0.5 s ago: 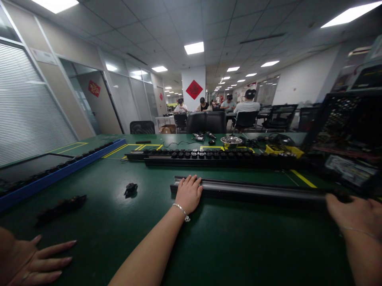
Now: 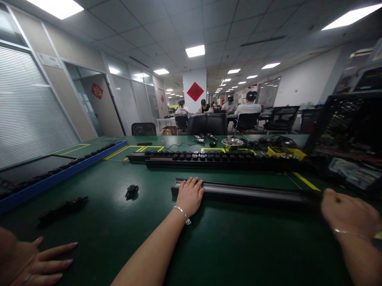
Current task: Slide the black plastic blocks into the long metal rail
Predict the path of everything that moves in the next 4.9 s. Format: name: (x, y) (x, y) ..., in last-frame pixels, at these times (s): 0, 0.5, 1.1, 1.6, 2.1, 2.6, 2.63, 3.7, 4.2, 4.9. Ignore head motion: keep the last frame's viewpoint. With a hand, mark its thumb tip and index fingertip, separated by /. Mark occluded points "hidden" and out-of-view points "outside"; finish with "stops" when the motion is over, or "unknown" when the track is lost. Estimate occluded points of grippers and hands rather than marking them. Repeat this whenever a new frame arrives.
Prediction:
black plastic block: hidden (303, 195) (284, 193) (267, 191) (248, 189) (234, 187) (234, 187) (212, 184) (210, 185) (201, 184)

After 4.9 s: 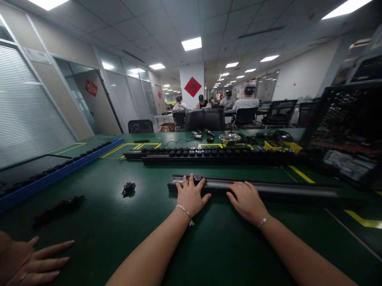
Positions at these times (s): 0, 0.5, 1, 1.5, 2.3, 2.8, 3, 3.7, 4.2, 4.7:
black plastic block: (197, 180) (189, 179) (175, 177) (147, 184) hidden hidden hidden hidden hidden (144, 184)
long black metal rail with blocks: (223, 158) (223, 158) (223, 158) (223, 158) (226, 155) (224, 156) (222, 154) (216, 155) (228, 171) (238, 198)
left hand: (211, 195)/(204, 179) (200, 186)/(195, 178) (183, 179)/(182, 180) (155, 183)/(155, 189) (169, 163)/(166, 158) (166, 162)/(165, 162) (165, 158)/(163, 159) (158, 166)/(157, 167) (159, 182)/(157, 182) (156, 204)/(154, 206)
right hand: (229, 192)/(226, 189) (229, 192)/(227, 190) (231, 192)/(227, 189) (230, 189)/(227, 189) (224, 179)/(223, 180) (225, 172)/(225, 165) (223, 163)/(225, 148) (220, 163)/(216, 149) (240, 179)/(232, 159) (246, 208)/(235, 183)

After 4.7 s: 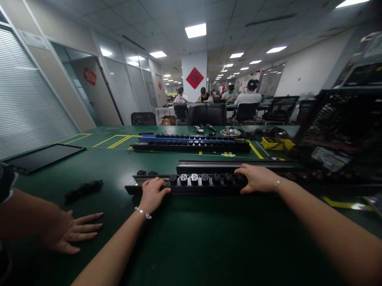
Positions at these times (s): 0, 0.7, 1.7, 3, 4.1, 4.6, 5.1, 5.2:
black plastic block: (173, 180) (173, 180) (172, 175) (170, 170) (145, 169) (136, 170) (129, 172) (129, 172)
left hand: (167, 187)/(165, 189) (174, 181)/(173, 181) (180, 180)/(175, 176) (173, 171)/(170, 168) (149, 169)/(146, 166) (143, 169)/(140, 169) (134, 171)/(131, 172) (134, 172)/(131, 172)
right hand: (241, 191)/(234, 172) (238, 186)/(232, 170) (218, 173)/(219, 167) stops

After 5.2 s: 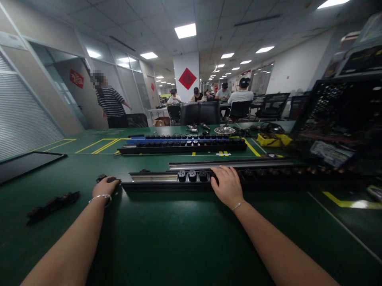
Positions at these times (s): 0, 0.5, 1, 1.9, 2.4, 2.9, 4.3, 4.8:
black plastic block: (181, 176) (181, 176) (183, 175) (179, 174) (178, 175) (174, 176) (161, 174) (154, 174)
left hand: (119, 179)/(115, 179) (127, 169)/(122, 163) (186, 176)/(183, 170) (181, 177)/(178, 171) (182, 176)/(177, 171) (178, 176)/(174, 172) (165, 175)/(162, 173) (158, 175)/(156, 173)
right hand: (213, 177)/(211, 169) (214, 177)/(211, 169) (215, 178)/(211, 168) (207, 185)/(205, 182) stops

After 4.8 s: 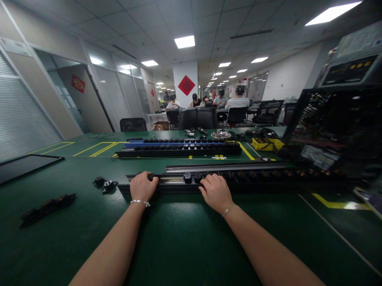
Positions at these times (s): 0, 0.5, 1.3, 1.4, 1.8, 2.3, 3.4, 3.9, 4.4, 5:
black plastic block: (150, 176) (147, 176) (139, 177) (137, 176) (134, 177) (128, 177) (116, 179) (113, 180) (106, 185) (109, 193)
left hand: (154, 177)/(152, 175) (151, 177)/(148, 175) (144, 176)/(141, 175) (142, 176)/(138, 173) (138, 176)/(133, 174) (134, 177)/(128, 175) (126, 177)/(117, 177) (122, 177)/(113, 178) (115, 184)/(109, 183) (128, 172)/(124, 164)

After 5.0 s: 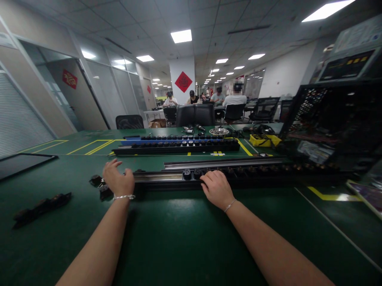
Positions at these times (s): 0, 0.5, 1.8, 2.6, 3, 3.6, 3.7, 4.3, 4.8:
black plastic block: (187, 174) (187, 174) (183, 173) (181, 173) (181, 173) (178, 173) (177, 173) (172, 173) (172, 173)
left hand: (126, 168)/(122, 160) (186, 183)/(186, 169) (184, 189)/(190, 175) (184, 188)/(187, 175) (183, 187)/(187, 175) (182, 186)/(184, 176) (182, 185)/(183, 176) (180, 182)/(179, 176) (180, 182)/(179, 176)
right hand: (203, 183)/(200, 181) (205, 192)/(200, 179) (209, 193)/(201, 180) (212, 189)/(206, 179) (213, 188)/(208, 178) (216, 187)/(211, 178) stops

